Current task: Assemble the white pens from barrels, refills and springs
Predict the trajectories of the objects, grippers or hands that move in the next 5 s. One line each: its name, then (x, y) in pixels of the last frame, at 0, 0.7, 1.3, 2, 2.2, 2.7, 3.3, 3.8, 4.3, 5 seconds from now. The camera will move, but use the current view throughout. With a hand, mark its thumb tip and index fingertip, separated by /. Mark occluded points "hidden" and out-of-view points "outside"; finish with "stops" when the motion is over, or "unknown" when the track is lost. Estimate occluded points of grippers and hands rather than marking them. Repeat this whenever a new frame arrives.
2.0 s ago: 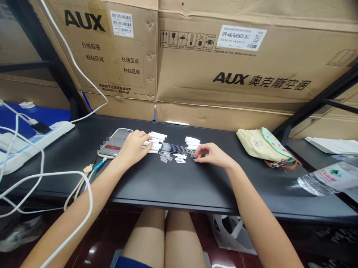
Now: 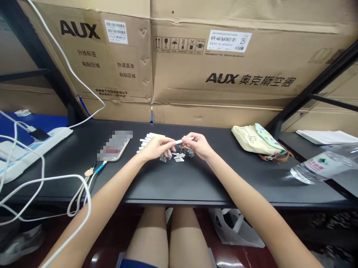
white pen barrel: (171, 144) (173, 148) (175, 150) (175, 150) (176, 150) (174, 151) hidden hidden hidden hidden
white pen tip section: (183, 140) (184, 145) (187, 147) (184, 147) (184, 146) (183, 146) (191, 136) (195, 128) (190, 139) (191, 140)
black pen refill: hidden hidden hidden hidden hidden hidden (179, 143) (179, 134) (176, 133) (178, 137)
left hand: (179, 144)/(178, 150) (179, 148)/(177, 153) (180, 150)/(179, 155) (180, 150)/(179, 154) (180, 150)/(183, 145) (181, 149)/(176, 159) (178, 146)/(179, 152) (177, 141)/(179, 144) (175, 139)/(176, 141) (176, 142)/(177, 144)
right hand: (182, 140)/(185, 142) (186, 148)/(188, 145) (185, 141)/(190, 148) (188, 144)/(188, 147) (188, 147)/(187, 145) (185, 149)/(187, 150) (194, 132)/(194, 134) (199, 130)/(200, 130) (194, 142)/(193, 142) (193, 142)/(193, 141)

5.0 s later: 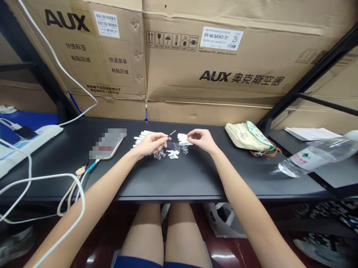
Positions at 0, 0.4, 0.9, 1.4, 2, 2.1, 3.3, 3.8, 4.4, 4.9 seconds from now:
white pen barrel: hidden hidden hidden hidden hidden hidden hidden (153, 135) (154, 132) (160, 126)
black pen refill: (171, 134) (174, 143) (171, 136) (170, 135) (171, 136) (171, 136) (170, 141) (175, 129) (167, 144) hidden
small metal spring: hidden (178, 141) (188, 153) (186, 147) hidden hidden hidden hidden hidden hidden
left hand: (170, 139)/(171, 142) (172, 147)/(171, 151) (169, 142)/(170, 143) (168, 140)/(169, 141) (168, 141)/(170, 142) (168, 141)/(169, 142) (169, 143)/(166, 151) (155, 129)/(160, 130) (158, 132)/(157, 124) (162, 136)/(172, 138)
right hand: (187, 139)/(187, 138) (180, 140)/(181, 140) (190, 156)/(190, 154) (185, 147)/(193, 150) (201, 191)/(196, 172) (200, 194)/(194, 174) (174, 141)/(173, 139) (186, 133)/(187, 133) (176, 146)/(174, 147) (179, 130)/(168, 136)

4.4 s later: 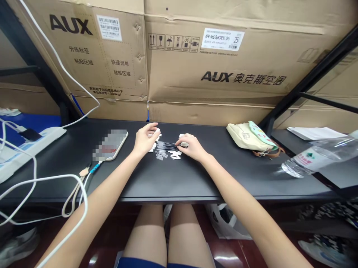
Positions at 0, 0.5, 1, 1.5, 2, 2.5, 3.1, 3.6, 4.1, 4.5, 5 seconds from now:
white pen barrel: (156, 133) (163, 127) (151, 129) (154, 136) stops
small white pen plunger: hidden hidden hidden (178, 137) (173, 145) (175, 152) (178, 158) (176, 141) (174, 145) (173, 143) (179, 142)
small translucent pen cam: hidden hidden hidden hidden (169, 146) (164, 152) (160, 158) (168, 144) (170, 145) (172, 143) hidden
white pen barrel: hidden hidden hidden hidden hidden hidden hidden hidden hidden (141, 151) (150, 147)
left hand: (160, 132)/(159, 125) (164, 137)/(174, 139) (152, 130)/(156, 126) (148, 139)/(154, 137) (168, 148)/(169, 148) (163, 153)/(165, 153) (160, 161)/(160, 159) (168, 147)/(166, 149) (171, 148)/(169, 149) (179, 148)/(172, 147) (154, 148)/(153, 148)
right hand: (178, 147)/(176, 148) (181, 130)/(171, 137) (176, 139)/(177, 136) (178, 135)/(179, 138) (173, 146)/(174, 146) (176, 151)/(176, 154) (179, 161)/(180, 162) (178, 145)/(179, 146) (177, 147)/(175, 146) (175, 145)/(174, 143) (179, 139)/(180, 140)

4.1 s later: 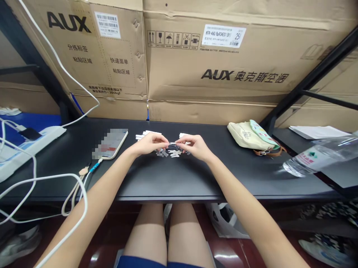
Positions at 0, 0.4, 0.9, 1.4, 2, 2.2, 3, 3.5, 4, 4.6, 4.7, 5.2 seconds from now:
small white pen plunger: (174, 144) (173, 142) (179, 141) (179, 139) (178, 135) (180, 135) (176, 138) (177, 136) (177, 139) (176, 138) (176, 136) (181, 133)
white pen barrel: hidden (140, 150) (149, 146) (151, 147) (170, 144) (172, 146) (170, 145) (170, 145) (170, 146) (170, 146) (169, 145) (173, 147)
left hand: (171, 147)/(169, 148) (178, 147)/(171, 146) (153, 147)/(153, 147) (154, 149)/(151, 150) (178, 140)/(177, 138) (180, 142)/(178, 141) (179, 143)/(173, 140) (179, 143)/(176, 139) (180, 145)/(175, 141) (178, 143)/(174, 139) (178, 142)/(174, 139) (181, 147)/(180, 144)
right hand: (176, 146)/(175, 146) (174, 144)/(174, 142) (178, 138)/(180, 139) (180, 137)/(179, 136) (177, 138)/(178, 135) (179, 137)/(180, 134) (178, 137)/(177, 135) (177, 140)/(177, 135) (179, 136)/(178, 136) (179, 138)/(178, 136) (177, 140)/(177, 136) (182, 134)/(182, 131)

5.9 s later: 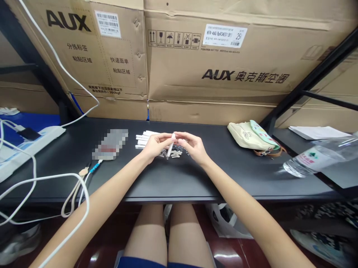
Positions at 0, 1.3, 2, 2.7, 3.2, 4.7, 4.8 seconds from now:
white pen barrel: (171, 146) (171, 144) (171, 144) (163, 137) (159, 135) (162, 139) (162, 141)
black pen refill: hidden hidden hidden hidden (171, 144) (176, 121) (179, 121)
left hand: (178, 140)/(176, 137) (176, 137)/(174, 132) (175, 137)/(173, 132) (166, 130)/(164, 126) (162, 128)/(160, 124) (167, 132)/(165, 129) (168, 133)/(166, 131)
right hand: (179, 141)/(174, 135) (171, 161)/(170, 132) (173, 160)/(172, 131) (187, 147)/(185, 150) (176, 146)/(176, 149) (178, 127)/(179, 128) (185, 123)/(187, 124)

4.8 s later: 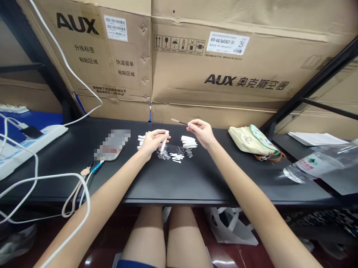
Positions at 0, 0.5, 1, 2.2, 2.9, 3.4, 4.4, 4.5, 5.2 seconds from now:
white pen barrel: (164, 142) (169, 144) (172, 147) (172, 150) (174, 156) stops
black pen refill: (182, 124) (183, 137) (182, 139) (178, 133) (183, 139) (182, 138) (184, 141) (185, 141) hidden
small metal spring: hidden hidden hidden (191, 155) (185, 134) (184, 134) (187, 137) (187, 137) hidden
white pen tip section: hidden hidden hidden (190, 137) (190, 137) (190, 137) (197, 129) (195, 131) (185, 139)
left hand: (171, 135)/(168, 133) (178, 145)/(177, 142) (181, 146)/(179, 143) (180, 143)/(177, 138) (184, 150)/(182, 145) stops
right hand: (188, 126)/(190, 126) (191, 127)/(190, 132) (185, 133)/(184, 138) (192, 159)/(193, 160) (188, 133)/(187, 131) (190, 140)/(191, 136) (194, 129)/(193, 130) (193, 127)/(191, 131) (183, 139)/(181, 139)

